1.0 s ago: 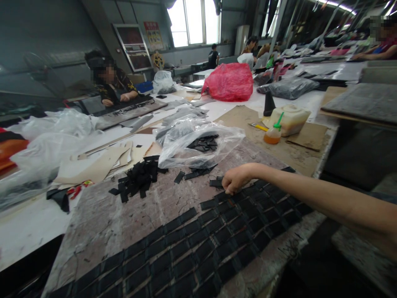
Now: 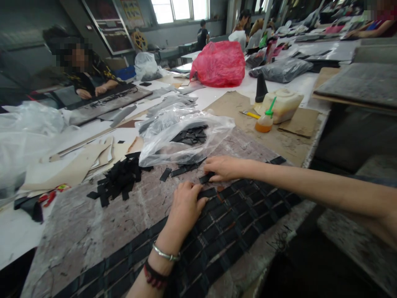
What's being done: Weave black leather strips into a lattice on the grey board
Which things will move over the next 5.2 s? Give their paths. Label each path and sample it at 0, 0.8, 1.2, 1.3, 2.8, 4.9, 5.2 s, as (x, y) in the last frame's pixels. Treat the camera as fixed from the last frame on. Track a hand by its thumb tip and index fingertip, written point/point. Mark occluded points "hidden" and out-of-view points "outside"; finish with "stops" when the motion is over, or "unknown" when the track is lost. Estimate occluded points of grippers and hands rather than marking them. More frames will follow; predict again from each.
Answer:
black leather strip: (206, 177) (217, 187) (221, 185) (221, 185) (221, 185) hidden hidden
black leather strip: hidden (215, 172) (217, 171) (215, 169) (232, 173) hidden hidden
left hand: (205, 198)/(204, 190) (205, 198)/(204, 197) (210, 194)/(210, 189) (214, 193)/(216, 188) (199, 183)/(203, 181) unknown
right hand: (212, 181)/(207, 176) (226, 187)/(223, 182) (221, 172)/(216, 169) (222, 169)/(220, 168) (239, 170)/(244, 173) unknown

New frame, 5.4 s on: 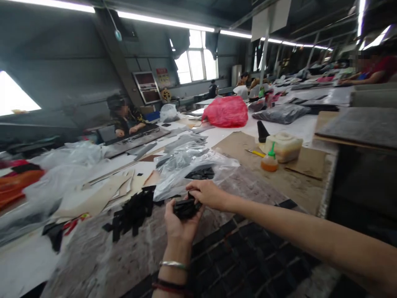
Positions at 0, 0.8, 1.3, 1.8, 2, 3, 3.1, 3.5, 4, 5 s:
bunch of black leather strips: (185, 208) (190, 217) (187, 220) (182, 226) (182, 225) (207, 231) (210, 230) (218, 222) (221, 222) (235, 230)
black leather strip: hidden (253, 208) (252, 211) (244, 216) (244, 214) hidden hidden hidden hidden hidden
black leather strip: hidden hidden hidden hidden hidden (226, 225) (227, 223) (241, 213) (264, 203) (258, 210)
left hand: (177, 198)/(185, 196) (184, 206)/(193, 202) (180, 209)/(190, 205) (177, 213)/(186, 208) (177, 213)/(187, 208) (202, 213)/(213, 212) (203, 214)/(214, 213) (212, 209)/(223, 208) (217, 210)/(226, 208) (232, 217)/(239, 211)
right hand: (191, 191)/(184, 191) (254, 210)/(246, 206) (252, 211)/(247, 210) (245, 220)/(239, 216) (248, 212)/(242, 209) (235, 226)/(229, 221) (230, 230)/(223, 225) (250, 215)/(247, 214) (269, 203)/(266, 203) (271, 210)/(265, 211)

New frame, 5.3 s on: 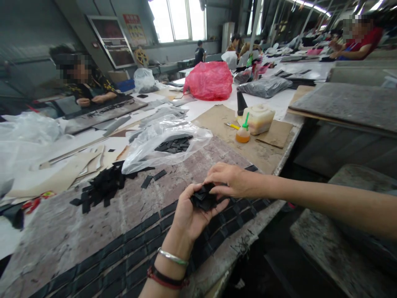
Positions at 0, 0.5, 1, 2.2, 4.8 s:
bunch of black leather strips: (203, 198) (205, 191) (202, 194) (118, 266) hidden
black leather strip: (208, 187) (233, 159) (242, 165) (219, 176) hidden
left hand: (203, 185)/(210, 183) (203, 177)/(213, 176) (201, 180)/(210, 178) (118, 248)/(131, 230) unknown
right hand: (212, 191)/(206, 188) (235, 159)/(232, 162) (243, 162)/(241, 164) (221, 175)/(218, 177) outside

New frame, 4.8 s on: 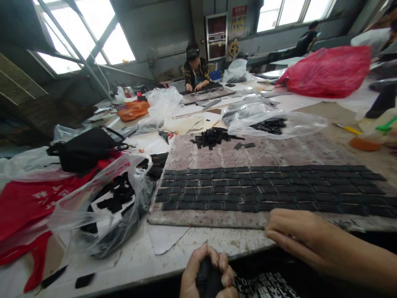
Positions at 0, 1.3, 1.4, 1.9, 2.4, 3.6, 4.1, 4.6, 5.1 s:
bunch of black leather strips: (209, 280) (176, 173) (172, 175) (170, 181) (169, 179) (171, 169) (174, 173) (174, 176) (173, 176)
black leather strip: hidden (178, 155) (176, 158) (175, 165) (171, 167) stops
black leather strip: hidden hidden hidden hidden hidden (177, 168) (187, 169) (184, 172) (181, 169)
left hand: (209, 243)/(213, 262) (176, 169)/(176, 165) (173, 171)/(173, 167) (171, 176)/(171, 172) (171, 176)/(171, 170) (173, 162)/(176, 161) (176, 167)/(179, 165) (178, 169)/(181, 168) (176, 169)/(181, 169)
right hand: (264, 229)/(273, 239) (181, 154)/(181, 157) (178, 158)/(180, 160) (177, 167)/(177, 165) (174, 167)/(173, 166) (175, 158)/(173, 163) (186, 162)/(187, 165) (183, 164)/(182, 165) (179, 159)/(176, 163)

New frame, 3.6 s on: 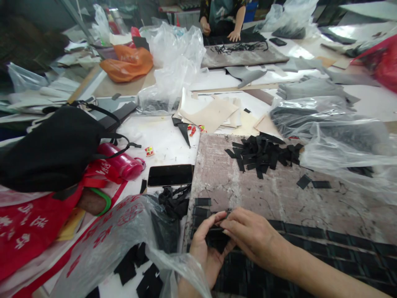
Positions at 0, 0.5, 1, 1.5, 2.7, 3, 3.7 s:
bunch of black leather strips: (216, 239) (220, 241) (222, 252) (221, 254) (235, 245) (234, 240) (245, 242)
black leather strip: (220, 223) (221, 201) (218, 207) stops
left hand: (215, 217)/(221, 214) (217, 220)/(226, 222) (221, 225)/(230, 231) (220, 228)/(229, 233) (229, 224)/(241, 226) (231, 221)/(242, 223) (240, 220)/(249, 217)
right hand: (230, 229)/(221, 229) (228, 204)/(226, 204) (224, 206)/(220, 205) (219, 201)/(212, 202) (242, 204)/(246, 208) (242, 204)/(247, 205) (256, 234)/(247, 235)

